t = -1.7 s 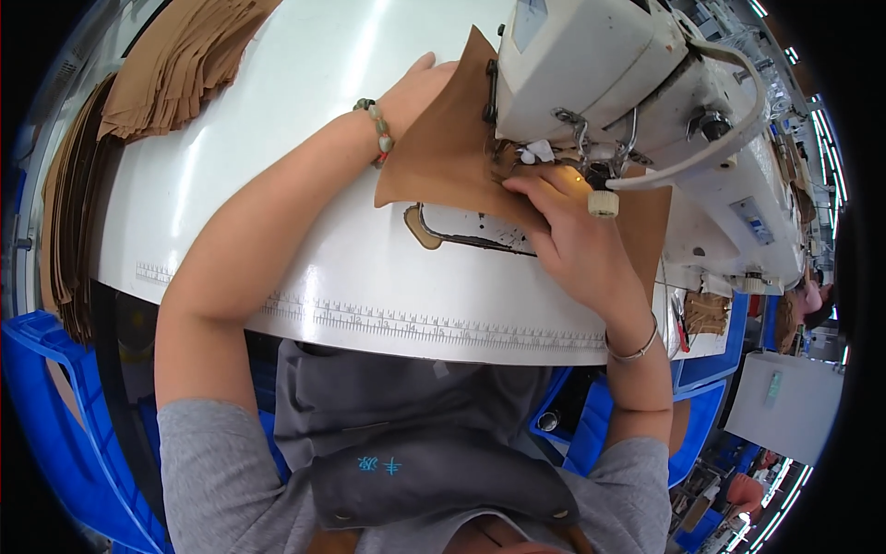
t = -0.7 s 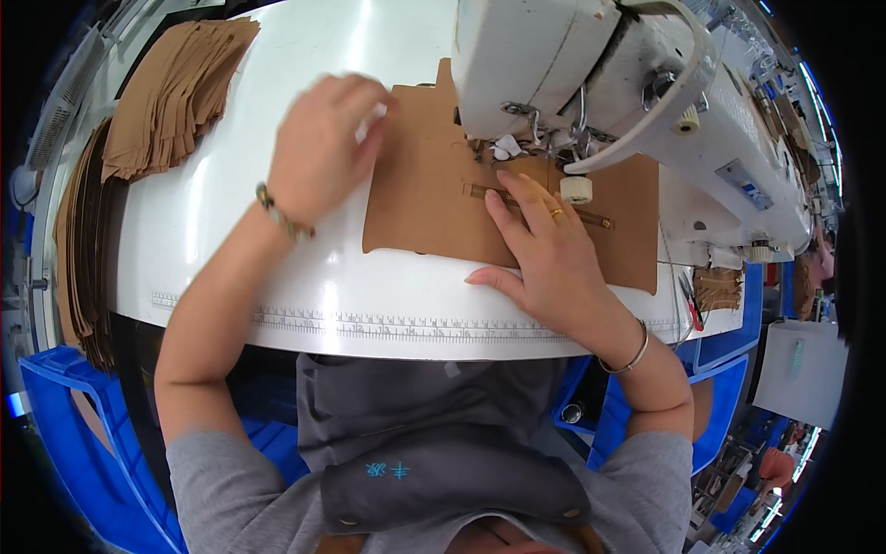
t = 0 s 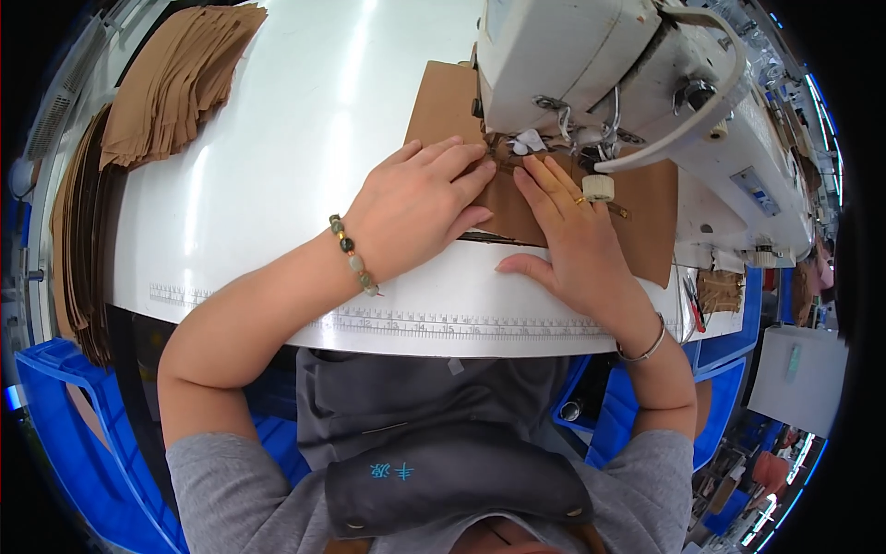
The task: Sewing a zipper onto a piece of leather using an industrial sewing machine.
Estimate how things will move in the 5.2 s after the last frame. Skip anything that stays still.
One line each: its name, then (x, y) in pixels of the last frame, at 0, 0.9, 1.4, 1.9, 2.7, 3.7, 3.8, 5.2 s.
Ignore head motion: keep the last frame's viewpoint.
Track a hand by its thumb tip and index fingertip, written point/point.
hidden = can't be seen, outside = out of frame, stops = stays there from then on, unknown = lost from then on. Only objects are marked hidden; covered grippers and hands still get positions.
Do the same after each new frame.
right hand: (501, 265)/(523, 175) (831, 215)/(833, 212) (806, 226)/(806, 222) (812, 235)/(809, 235) (818, 240)/(812, 234) (791, 269)/(792, 264) (764, 285)/(773, 276) (572, 220)/(565, 193)

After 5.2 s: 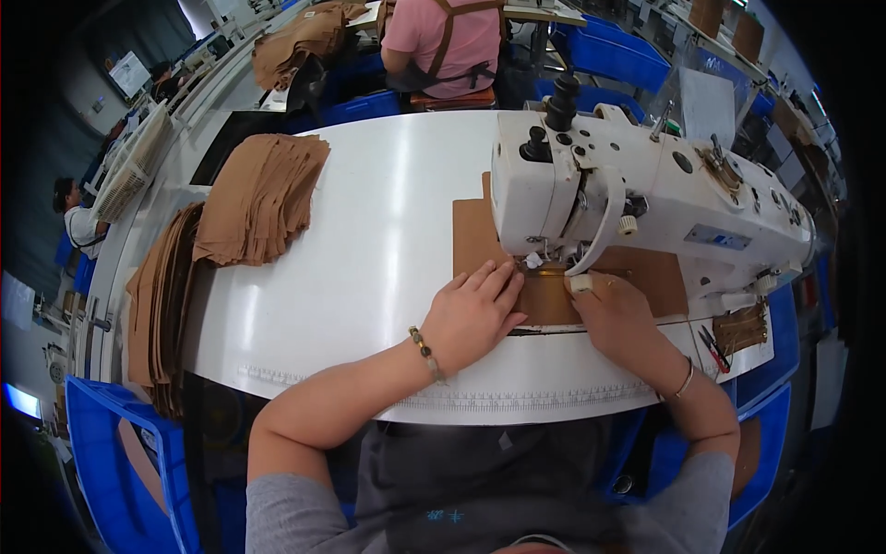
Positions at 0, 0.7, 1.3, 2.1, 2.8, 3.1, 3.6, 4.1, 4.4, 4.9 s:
brown leather panel with zipper: (561, 277) (573, 284) (571, 283) (571, 278) (574, 276) (576, 322) (549, 357) stops
left hand: (518, 315)/(519, 274) (505, 319)/(511, 282) (507, 314)/(515, 278) (509, 308)/(515, 273) (508, 304)/(512, 275) (503, 309)/(509, 279) (502, 335)/(506, 291) (507, 348)/(506, 289) stops
right hand: (588, 306)/(580, 285) (531, 320)/(537, 298) (530, 314)/(537, 292) (530, 308)/(539, 287) (530, 302)/(535, 277) (553, 324)/(563, 313) (523, 351)/(531, 290) stops

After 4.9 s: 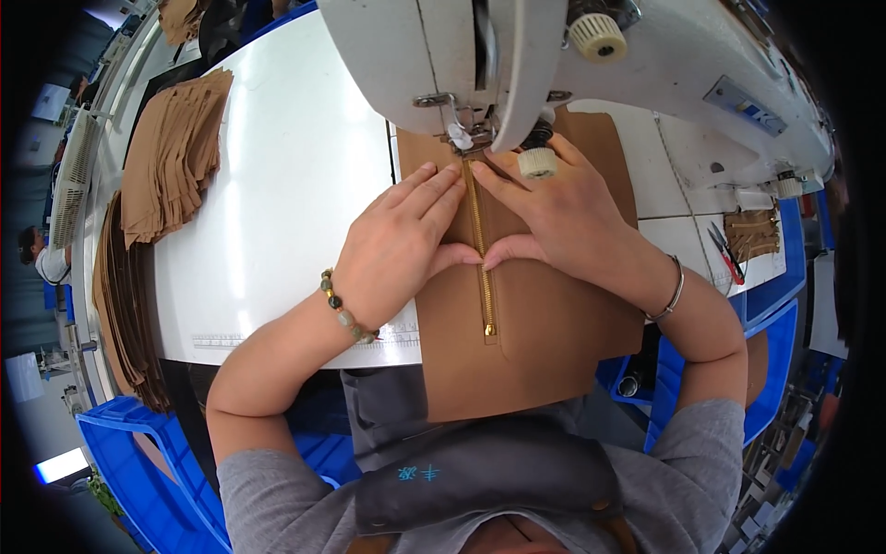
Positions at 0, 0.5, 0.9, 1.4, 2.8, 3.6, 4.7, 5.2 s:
brown leather panel with zipper: (526, 266) (528, 262) (525, 257) (531, 253) (557, 234) (560, 230) (549, 263) (540, 264)
left hand: (469, 260)/(454, 179) (465, 247)/(455, 175) (375, 269)/(373, 239) (425, 342)/(426, 327) (496, 350)/(494, 328) (495, 349)/(488, 330) (486, 344)/(490, 325) (478, 359)/(483, 325)
right hand: (489, 261)/(490, 178) (496, 371)/(488, 294) (497, 402)/(480, 347) (535, 378)/(505, 334) (621, 288)/(595, 280) (623, 161)/(603, 155) (738, 184)/(712, 170) (545, 365)/(552, 354)

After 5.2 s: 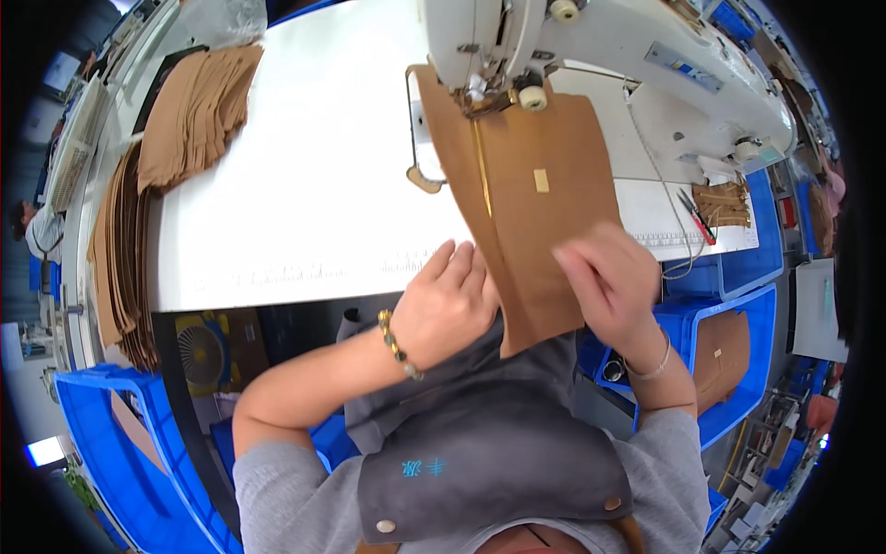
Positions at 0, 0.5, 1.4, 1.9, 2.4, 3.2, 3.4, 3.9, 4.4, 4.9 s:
brown leather panel with zipper: (533, 208) (513, 217) (513, 210) (511, 208) (515, 203) (514, 193) (513, 192) (511, 179) (509, 168) (510, 167)
left hand: (479, 296)/(484, 262) (472, 331)/(490, 293) (457, 243)/(464, 182) (474, 248)/(467, 149) (474, 237)/(469, 151) (474, 242)/(464, 165) (475, 245)/(471, 166) (471, 218)/(468, 147) (473, 199)/(463, 132) (465, 224)/(461, 164)
right hand: (544, 280)/(549, 269) (488, 292)/(484, 248) (499, 252)/(498, 197) (497, 251)/(492, 188) (496, 245)/(492, 181) (500, 245)/(495, 179) (501, 254)/(492, 178) (496, 230)/(489, 160) (494, 212)/(489, 147) (493, 218)/(488, 168)

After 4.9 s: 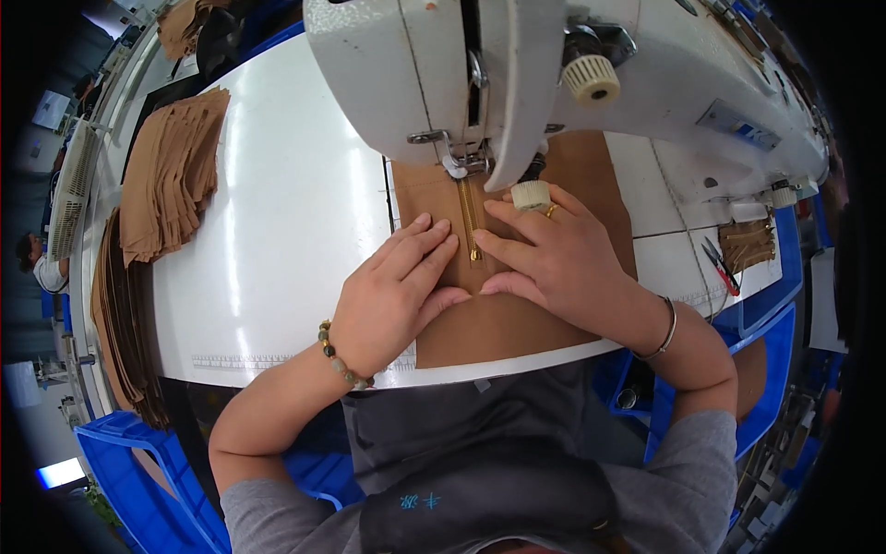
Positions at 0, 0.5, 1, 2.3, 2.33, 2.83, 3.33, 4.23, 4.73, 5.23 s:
brown leather panel with zipper: (509, 233) (509, 232) (505, 208) (494, 198) (493, 198) (486, 169) (496, 172) (501, 190) stops
left hand: (460, 301)/(451, 234) (469, 309)/(465, 241) (470, 281)/(461, 216) (427, 220)/(452, 196) (422, 219)/(451, 195) (427, 217)/(419, 208) (449, 227)/(450, 218) (452, 243)/(447, 195) (465, 273)/(458, 208) (466, 256)/(457, 194)
right hand: (491, 295)/(483, 237) (491, 300)/(485, 245) (491, 273)/(484, 216) (490, 293)/(485, 258) (487, 299)/(481, 267) (513, 204)/(514, 195) (510, 202)/(515, 199) (487, 234)/(471, 206) (506, 189)/(505, 201) (483, 242)/(487, 210)

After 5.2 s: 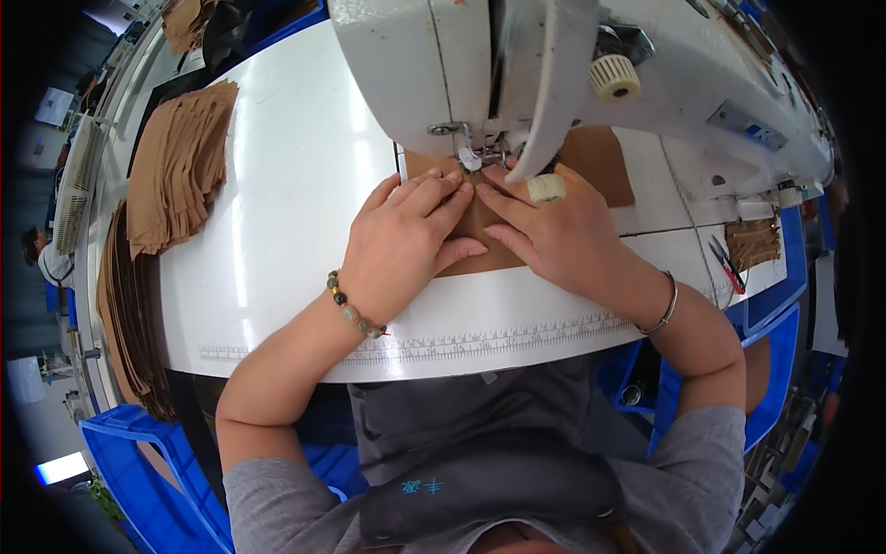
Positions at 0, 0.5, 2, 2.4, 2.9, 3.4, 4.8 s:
brown leather panel with zipper: (509, 180) (510, 183) (541, 227) (536, 232) (541, 231) (541, 229) (573, 211)
left hand: (477, 249)/(468, 186) (473, 240)/(463, 181) (471, 258)/(462, 194) (475, 263)/(464, 193) (476, 251)/(458, 188) (474, 247)/(457, 185) (461, 235)/(470, 193)
right hand: (494, 235)/(498, 203) (492, 227)/(499, 202) (495, 287)/(500, 257) (503, 251)/(503, 199) (499, 244)/(503, 193) (500, 234)/(500, 184) (336, 259)/(457, 89)

